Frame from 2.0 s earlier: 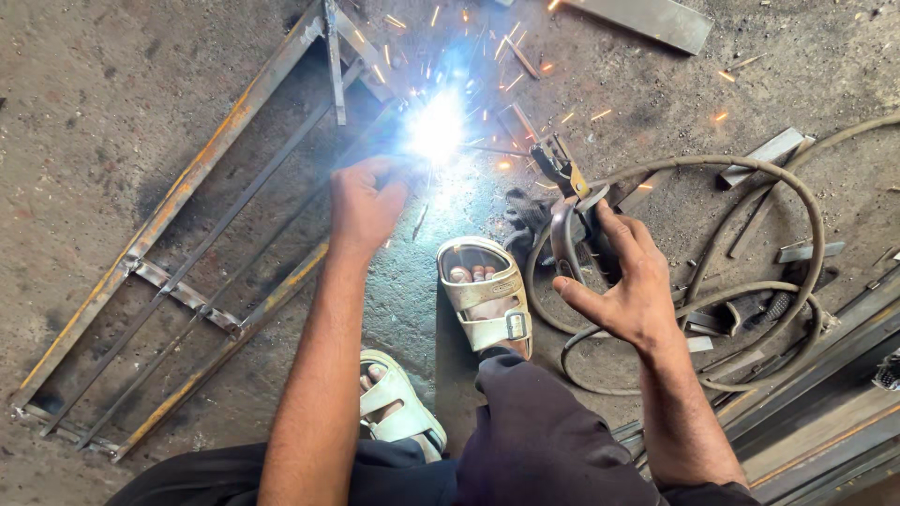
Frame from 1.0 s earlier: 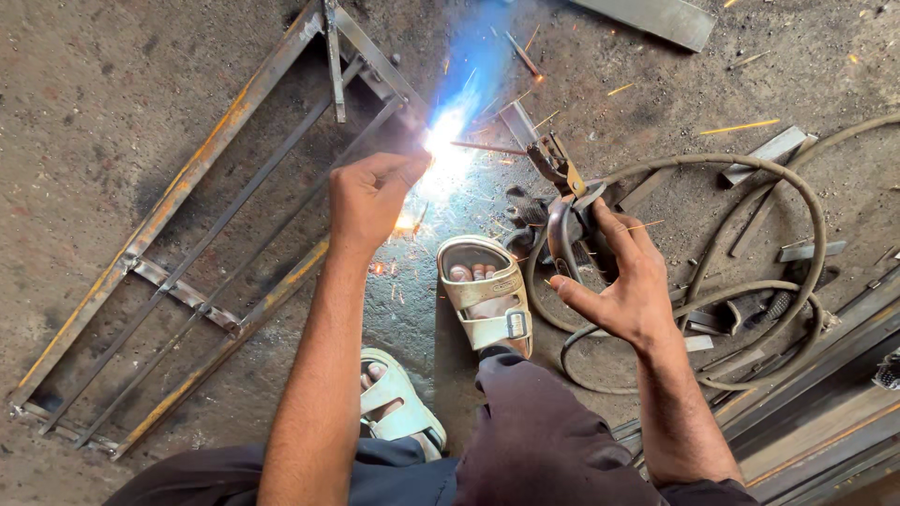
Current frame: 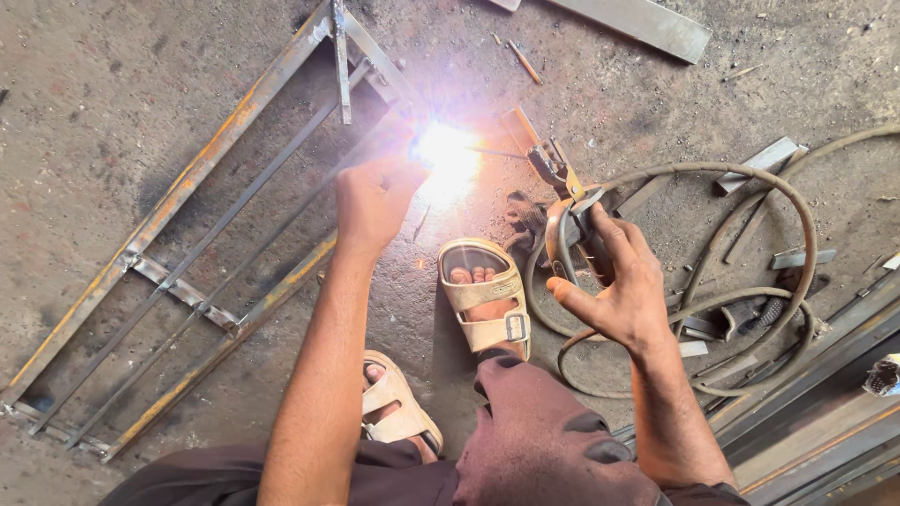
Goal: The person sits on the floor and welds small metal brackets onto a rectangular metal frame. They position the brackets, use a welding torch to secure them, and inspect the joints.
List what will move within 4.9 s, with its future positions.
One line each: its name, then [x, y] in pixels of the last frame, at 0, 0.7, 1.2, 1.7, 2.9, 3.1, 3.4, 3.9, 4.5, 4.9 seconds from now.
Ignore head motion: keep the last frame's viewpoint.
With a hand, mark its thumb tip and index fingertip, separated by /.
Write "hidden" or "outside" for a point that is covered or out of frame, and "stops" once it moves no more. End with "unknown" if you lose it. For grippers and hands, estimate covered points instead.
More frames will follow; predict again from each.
welding electrode holder: [579, 211] [698, 179] [738, 183] [701, 213] stops
steel try square: [506, 4] [506, 4] [506, 4] [506, 4] [506, 4] [506, 4] outside [438, 50] outside outside
small angle-iron bracket: [522, 134] [522, 134] [522, 134] [525, 145] [556, 150] [616, 132] stops
left hand: [423, 167]/[417, 160] [424, 167]/[420, 163] [427, 162]/[415, 154] [298, 366]/[284, 325] [187, 381]/[162, 340] [212, 381]/[187, 341] [225, 365]/[207, 327] [236, 283]/[228, 256] outside outside
right hand: [555, 285]/[598, 206] [642, 232]/[719, 181] [722, 185]/[766, 183] [547, 149]/[565, 145] [573, 154]/[589, 160] [577, 49]/[600, 24] outside [463, 58]/[491, 36] outside outside/[8, 471]

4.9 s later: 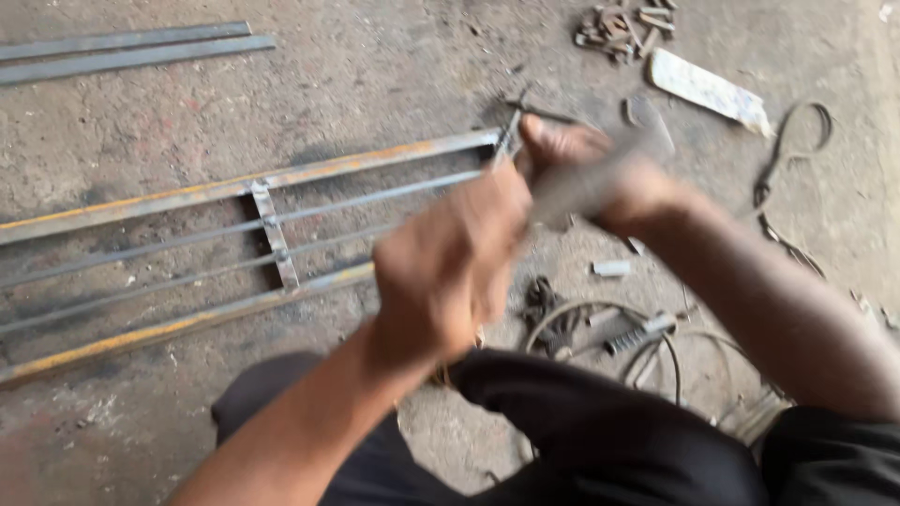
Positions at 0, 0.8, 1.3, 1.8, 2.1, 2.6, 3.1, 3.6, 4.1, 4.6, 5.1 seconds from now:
steel try square: [584, 180] [532, 189] [526, 212] [525, 214] [525, 209] [521, 141] [531, 125] [532, 183] [543, 129] [551, 107] [518, 172]
left hand: [530, 212]/[524, 172] [443, 177]/[430, 96] [432, 185]/[401, 115] [441, 205]/[409, 128] [446, 229]/[410, 145] [437, 240]/[394, 153] [436, 243]/[392, 169] [442, 240]/[393, 170] [453, 239]/[408, 172] [455, 244]/[412, 179] [450, 238]/[412, 175]
right hand: [525, 130]/[522, 186] [527, 173]/[536, 180] [521, 188]/[528, 195] [522, 187]/[528, 193] [520, 185]/[527, 190] [567, 137]/[572, 152] [570, 158]/[581, 177] [578, 172]/[589, 192] [593, 141]/[601, 167] [604, 128]/[611, 150] [542, 165]/[548, 173]

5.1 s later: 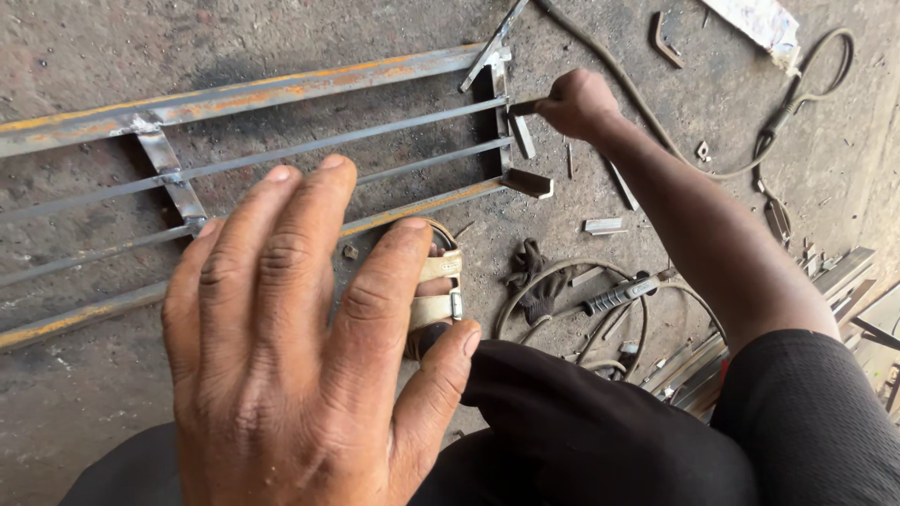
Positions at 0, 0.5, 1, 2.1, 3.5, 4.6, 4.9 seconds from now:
steel try square: [519, 115] [521, 103] [527, 163] [533, 171] [559, 204] [566, 287] [637, 91]
left hand: [474, 336]/[415, 236] [500, 352]/[444, 235] [486, 352]/[417, 217] [431, 284]/[363, 170] [506, 348]/[449, 223] [428, 109]/[401, 85] [420, 111]/[401, 104]
right hand: [547, 104]/[553, 114] [530, 80]/[534, 93] [516, 119]/[523, 123] [519, 125]/[527, 131] [585, 200]/[603, 219] [554, 253]/[558, 265] [615, 145]/[611, 171]

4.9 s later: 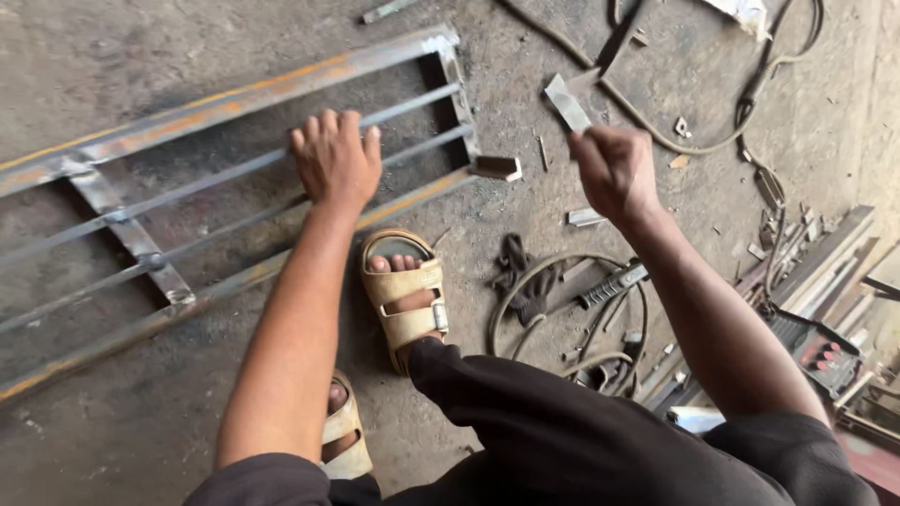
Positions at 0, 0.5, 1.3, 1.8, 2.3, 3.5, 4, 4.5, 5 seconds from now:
steel try square: [598, 73] [474, 17] [522, 63] [547, 332] [534, 204] [504, 233] [527, 217] [539, 230] [550, 222]
left hand: [378, 120]/[357, 115] [376, 125]/[357, 136] [373, 143]/[344, 143] [364, 135]/[334, 137] [365, 127]/[334, 134] stops
right hand: [582, 133]/[582, 159] [566, 101]/[574, 111] [542, 88]/[557, 87] [554, 325]/[575, 336] [554, 237]/[565, 247] [512, 249]/[520, 255] [562, 199]/[557, 197] [542, 214]/[540, 229] [543, 226]/[537, 235]

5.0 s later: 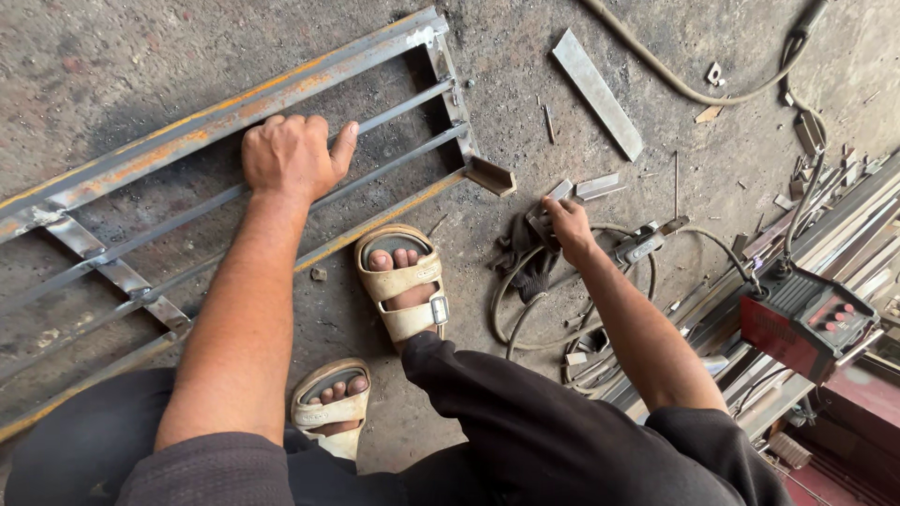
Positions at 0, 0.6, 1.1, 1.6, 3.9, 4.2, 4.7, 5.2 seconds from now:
steel try square: [554, 200] [497, 134] [494, 139] [495, 141] [515, 105] [525, 117] [524, 85] [523, 143]
left hand: [353, 127]/[315, 138] [359, 129]/[322, 139] [363, 126]/[324, 141] [363, 125]/[321, 145] [368, 116]/[331, 120] [366, 118]/[323, 144] [368, 120]/[326, 145] [372, 118]/[330, 141]
right hand: [547, 201]/[541, 209] [498, 115]/[508, 119] [485, 122]/[498, 123] [487, 121]/[495, 125] [510, 77]/[513, 81] [520, 86]/[524, 93] [522, 64]/[522, 73] [531, 104]/[543, 117]

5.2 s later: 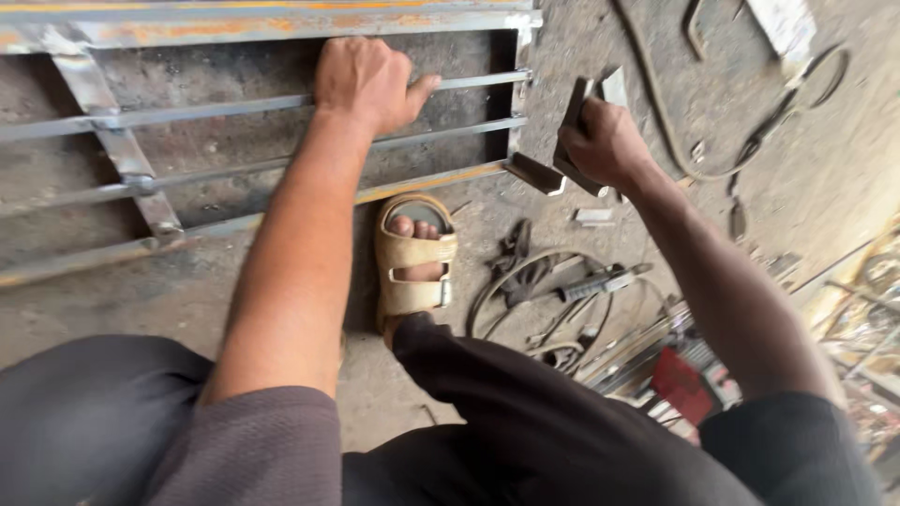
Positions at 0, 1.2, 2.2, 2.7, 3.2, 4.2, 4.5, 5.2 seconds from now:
steel try square: [568, 152] [534, 136] [533, 136] [536, 138] [536, 135] [527, 109] [512, 116] [534, 109]
rectangular metal frame: [190, 141] [193, 134] hidden hidden hidden [300, 109] [272, 106] [272, 106]
right hand: [588, 119]/[594, 134] [531, 119]/[534, 124] [536, 120]/[540, 119] [536, 119]/[539, 116] [535, 126]/[535, 124] [663, 137]/[642, 153] [654, 219]/[647, 235] [455, 202]/[438, 199]

